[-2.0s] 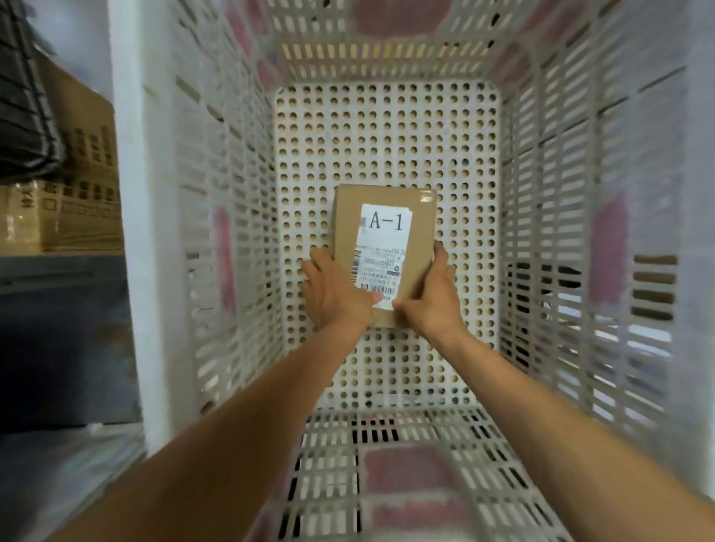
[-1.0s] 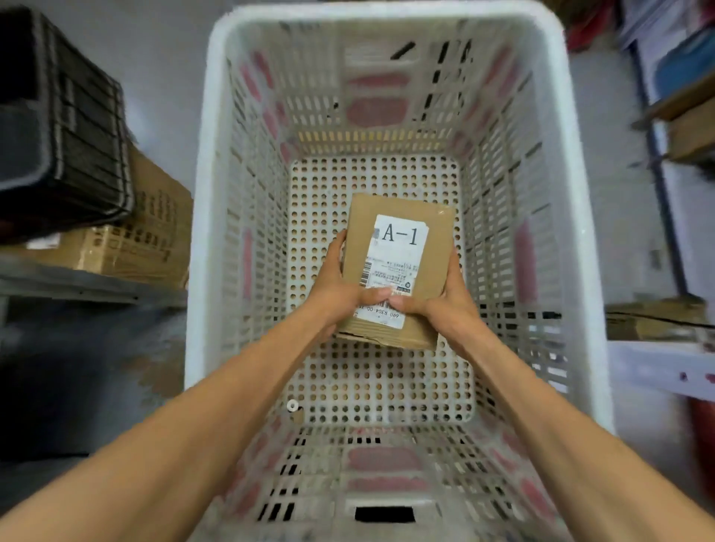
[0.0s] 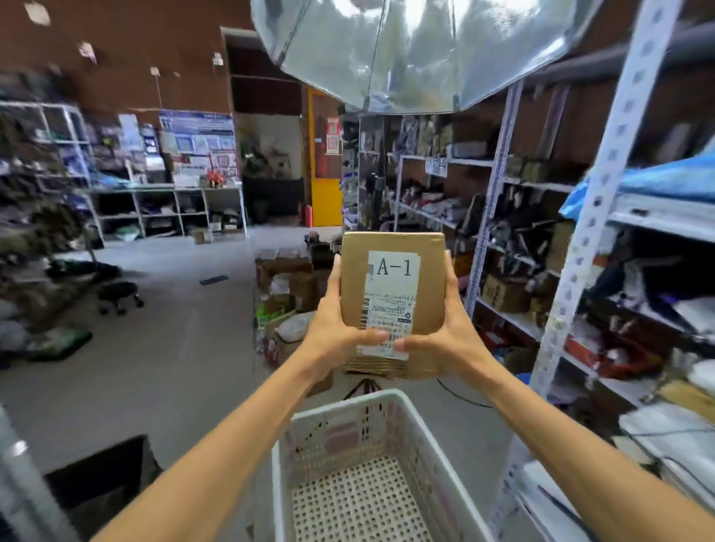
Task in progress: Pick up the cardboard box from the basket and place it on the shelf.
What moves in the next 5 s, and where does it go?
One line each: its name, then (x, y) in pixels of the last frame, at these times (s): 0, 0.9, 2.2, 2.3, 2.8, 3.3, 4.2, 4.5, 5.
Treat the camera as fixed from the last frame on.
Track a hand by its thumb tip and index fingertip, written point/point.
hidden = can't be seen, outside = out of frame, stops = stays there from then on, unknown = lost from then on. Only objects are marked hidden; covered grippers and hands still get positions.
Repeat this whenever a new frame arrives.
cardboard box with A-1 at top of label: (392, 302) outside hidden hidden hidden hidden hidden hidden hidden
left hand: (390, 342)/(343, 258) outside unknown
right hand: (394, 346)/(442, 253) outside unknown

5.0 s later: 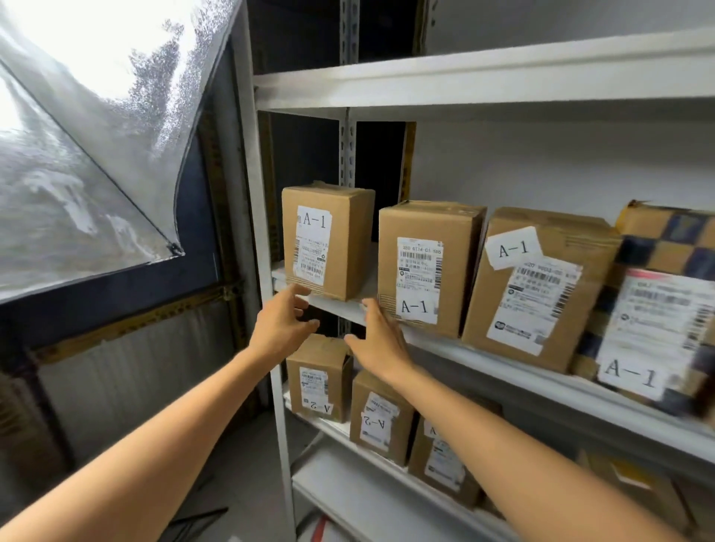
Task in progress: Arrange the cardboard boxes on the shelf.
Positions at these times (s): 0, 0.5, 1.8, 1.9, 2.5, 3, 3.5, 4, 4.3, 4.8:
left hand: (320, 322)/(311, 292) (473, 445)/(470, 410) outside outside outside outside outside outside outside outside
right hand: (347, 333)/(360, 297) (527, 474)/(520, 424) outside outside outside outside outside outside outside outside

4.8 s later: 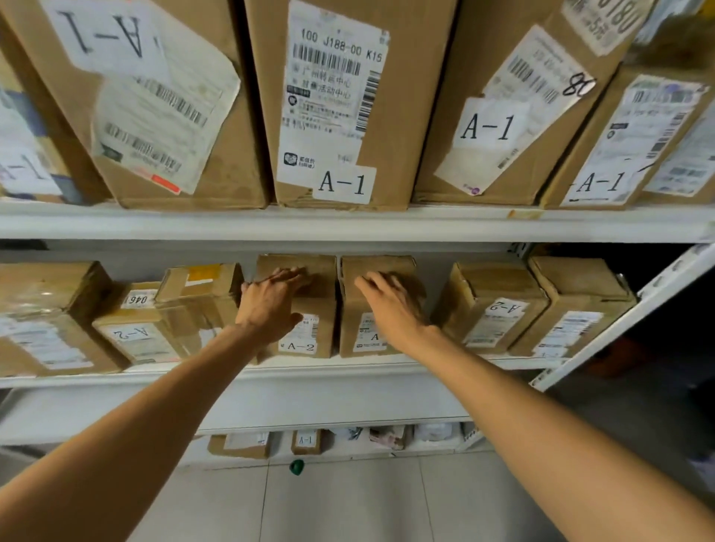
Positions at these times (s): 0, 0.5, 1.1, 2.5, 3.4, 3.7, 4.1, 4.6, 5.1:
A-2 cardboard box with clear tape: (54, 318) (54, 318) (54, 318) (54, 318) (59, 318) (68, 318) (106, 317) (98, 320) (104, 318)
small A-2 box with 0461 sticker: (136, 325) (136, 325) (136, 325) (182, 321) stops
A-2 cardboard box with yellow tape: (201, 308) (201, 308) (201, 308) (253, 313) stops
A-2 cardboard box: (294, 305) (325, 307) (329, 307) (332, 312) stops
A-2 cardboard box: (380, 305) (410, 305) stops
left hand: (303, 310)/(311, 264) (342, 321)/(345, 265) (251, 324)/(263, 274) (181, 333)/(193, 294) outside outside outside outside outside
right hand: (382, 314)/(356, 273) (416, 310)/(389, 278) (308, 329)/(292, 306) (241, 311)/(228, 278) (25, 332)/outside (55, 324)/outside (86, 324)/(33, 288) outside outside

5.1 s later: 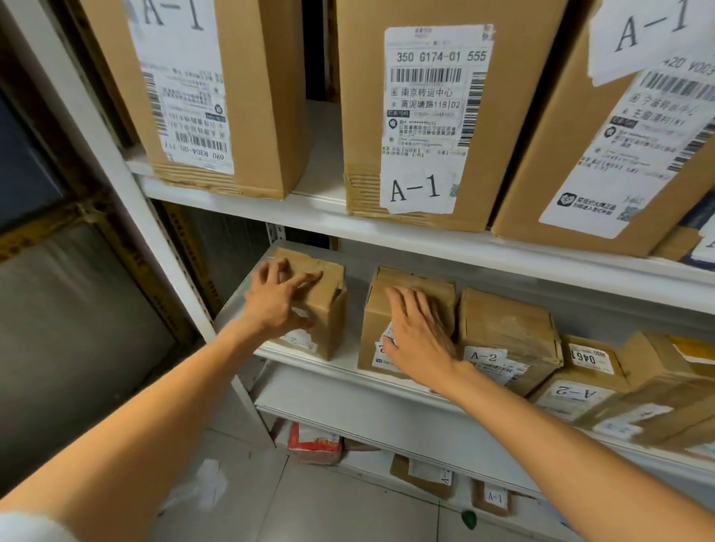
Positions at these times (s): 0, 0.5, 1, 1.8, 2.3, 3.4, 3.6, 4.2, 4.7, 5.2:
A-2 cardboard box with loose flap: (304, 304) (325, 307) (336, 314) (352, 329) stops
A-2 cardboard box: (407, 324) (408, 325) (420, 336) stops
left hand: (316, 320)/(318, 267) (349, 324)/(341, 269) (402, 353)/(383, 316) outside outside outside outside outside unknown
right hand: (384, 333)/(387, 284) (416, 330)/(389, 287) (440, 355)/(434, 298) outside outside unknown

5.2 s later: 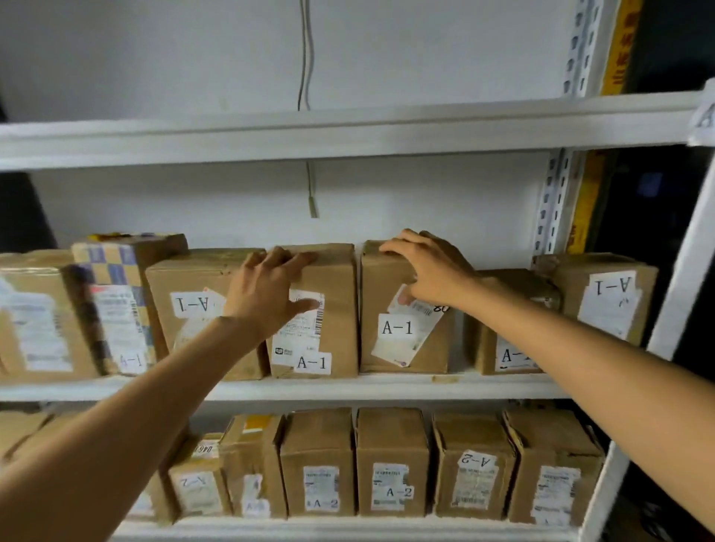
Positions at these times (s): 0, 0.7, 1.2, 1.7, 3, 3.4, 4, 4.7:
A-1 cardboard box labeled 420 V003: (45, 316) (45, 316) (45, 316) (45, 316) (45, 316) (71, 317) (78, 316) (66, 315)
blue checkered cardboard box: (125, 304) (125, 304) (125, 304) (125, 304) (118, 310) (145, 307) (153, 307) (145, 297)
cardboard box with upside-down A-1 and tilted label: (203, 313) (203, 313) (203, 313) (229, 314) (242, 309) stops
A-1 cardboard box labeled 100 J188: (313, 312) (329, 308) (318, 314) (307, 312) (297, 301) (297, 301) (297, 301) hidden
A-1 cardboard box with 0180 sticker: (407, 308) (428, 307) (436, 296) (436, 296) (436, 296) (436, 296) (436, 296) hidden
left hand: (322, 301)/(316, 248) (338, 297)/(333, 241) (188, 311)/(185, 252) (204, 300)/(198, 257) (34, 300)/(43, 244) (58, 286)/(68, 255) (71, 281)/(83, 250) outside
right hand: (397, 297)/(380, 246) (432, 287)/(400, 249) (262, 290)/(256, 244) (286, 301)/(282, 251) (83, 287)/(91, 218) (128, 290)/(118, 241) (141, 289)/(129, 238) outside

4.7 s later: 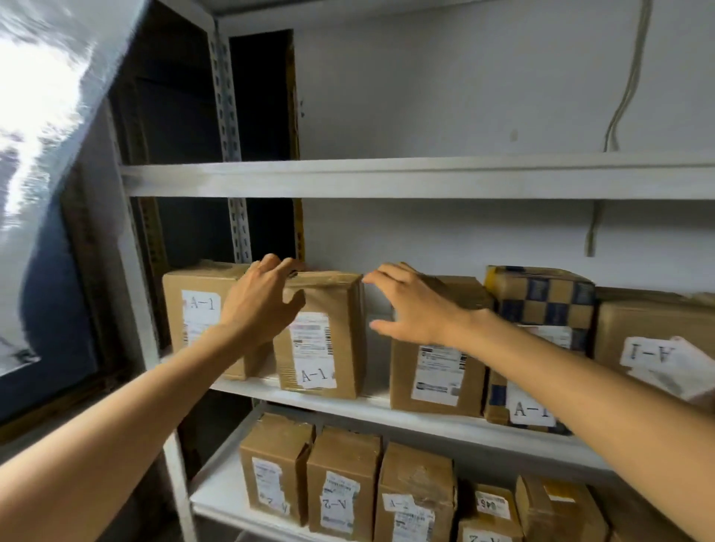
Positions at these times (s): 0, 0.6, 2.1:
cardboard box with A-1 at top of label: (212, 318) (225, 325) (270, 329)
A-1 cardboard box labeled 350 G174: (320, 333) (316, 335) (345, 337)
left hand: (305, 291)/(304, 260) (246, 305)/(225, 268) (299, 308)/(273, 277)
right hand: (365, 321)/(361, 276) (294, 320)/(282, 272) (330, 324)/(319, 274)

